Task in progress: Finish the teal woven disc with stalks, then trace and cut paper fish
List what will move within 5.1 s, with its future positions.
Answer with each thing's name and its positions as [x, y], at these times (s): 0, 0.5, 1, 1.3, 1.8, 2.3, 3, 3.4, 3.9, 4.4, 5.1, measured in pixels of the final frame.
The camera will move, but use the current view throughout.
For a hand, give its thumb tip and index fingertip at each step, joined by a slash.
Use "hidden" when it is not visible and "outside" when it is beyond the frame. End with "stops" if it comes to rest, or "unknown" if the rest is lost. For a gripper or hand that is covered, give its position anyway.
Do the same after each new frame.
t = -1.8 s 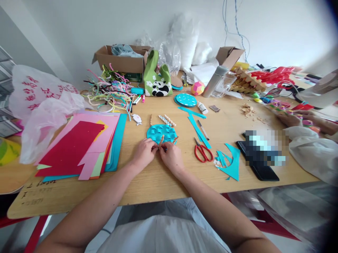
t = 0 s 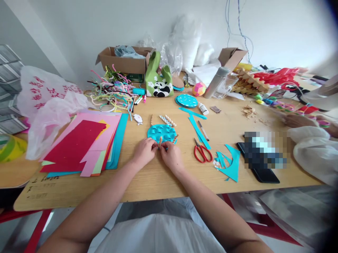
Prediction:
left hand: [156, 147]/[157, 148] [157, 147]/[158, 148] [155, 147]/[157, 147] [153, 144]/[156, 141] [166, 143]/[166, 138] [161, 141]/[162, 141] [160, 141]/[160, 140] [160, 141]/[161, 139] [163, 140]/[162, 137] [160, 140]/[161, 140] [159, 139]/[160, 142]
right hand: [162, 147]/[160, 148] [162, 146]/[160, 148] [163, 147]/[159, 148] [173, 144]/[168, 145] [190, 121]/[184, 120] [163, 148]/[160, 149] [160, 147]/[159, 150] [161, 148]/[160, 148] [177, 140]/[175, 140] [159, 134]/[161, 138] [158, 133]/[160, 138]

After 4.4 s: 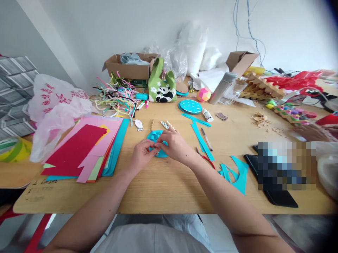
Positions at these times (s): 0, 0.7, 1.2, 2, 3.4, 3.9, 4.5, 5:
white twisted paper stalk: [172, 126] [172, 126] [172, 126] [172, 126] [173, 125] [176, 120] [175, 115] [171, 120]
left hand: [158, 149]/[158, 149] [156, 148]/[157, 151] [159, 150]/[158, 146] [150, 141]/[156, 141] [145, 137]/[148, 136] [146, 137]/[147, 135] [169, 119]/[167, 119] [176, 120]/[174, 121]
right hand: [156, 143]/[158, 147] [156, 142]/[158, 147] [177, 127]/[175, 132] [183, 130]/[180, 131] [179, 128]/[179, 130] [178, 125]/[179, 129] [177, 123]/[178, 127] [173, 131]/[174, 132]

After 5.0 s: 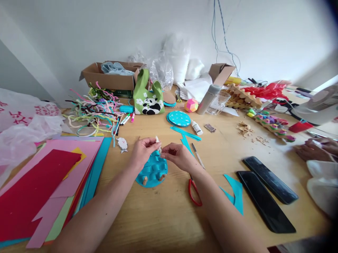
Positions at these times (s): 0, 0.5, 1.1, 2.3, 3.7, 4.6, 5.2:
white twisted paper stalk: [158, 143] [166, 151] [170, 155] [166, 156] stops
left hand: [163, 144]/[161, 143] [168, 152]/[168, 148] [157, 157]/[164, 151] [161, 158]/[165, 153] [166, 156]/[169, 157] stops
right hand: [161, 156]/[162, 155] [165, 161]/[169, 164] [166, 161]/[170, 165] [165, 162]/[167, 166] [166, 162]/[168, 166] stops

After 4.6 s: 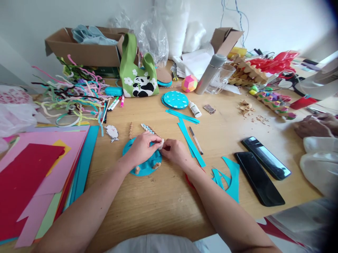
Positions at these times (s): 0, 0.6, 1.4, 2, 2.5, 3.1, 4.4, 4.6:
white twisted paper stalk: [162, 143] [161, 144] [157, 146] [160, 149] [161, 151] [163, 151] [158, 152] [162, 151]
left hand: [160, 143]/[164, 145] [160, 143]/[163, 145] [158, 144]/[162, 145] [155, 145]/[159, 142] [150, 143]/[155, 140] [162, 148]/[166, 142] [157, 146]/[158, 146] [158, 148]/[162, 144]

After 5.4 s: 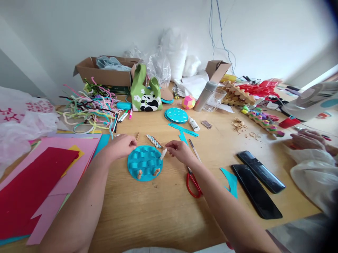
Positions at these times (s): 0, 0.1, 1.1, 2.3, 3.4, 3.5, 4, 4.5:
light blue twisted paper stalk: [154, 141] [154, 141] [156, 138] [146, 131] [178, 119] [176, 129] [170, 142] [157, 143]
left hand: [135, 148]/[137, 148] [127, 153]/[128, 155] [135, 160]/[133, 162] [151, 134]/[153, 135] [153, 140]/[156, 138] [150, 147]/[154, 144] [148, 149]/[151, 148] [152, 150]/[153, 148]
right hand: [167, 148]/[165, 149] [166, 146]/[164, 147] [162, 141]/[162, 143] [154, 142]/[155, 145] [173, 127]/[177, 128] [170, 133]/[175, 135] [165, 148]/[170, 150] [155, 149]/[159, 151]

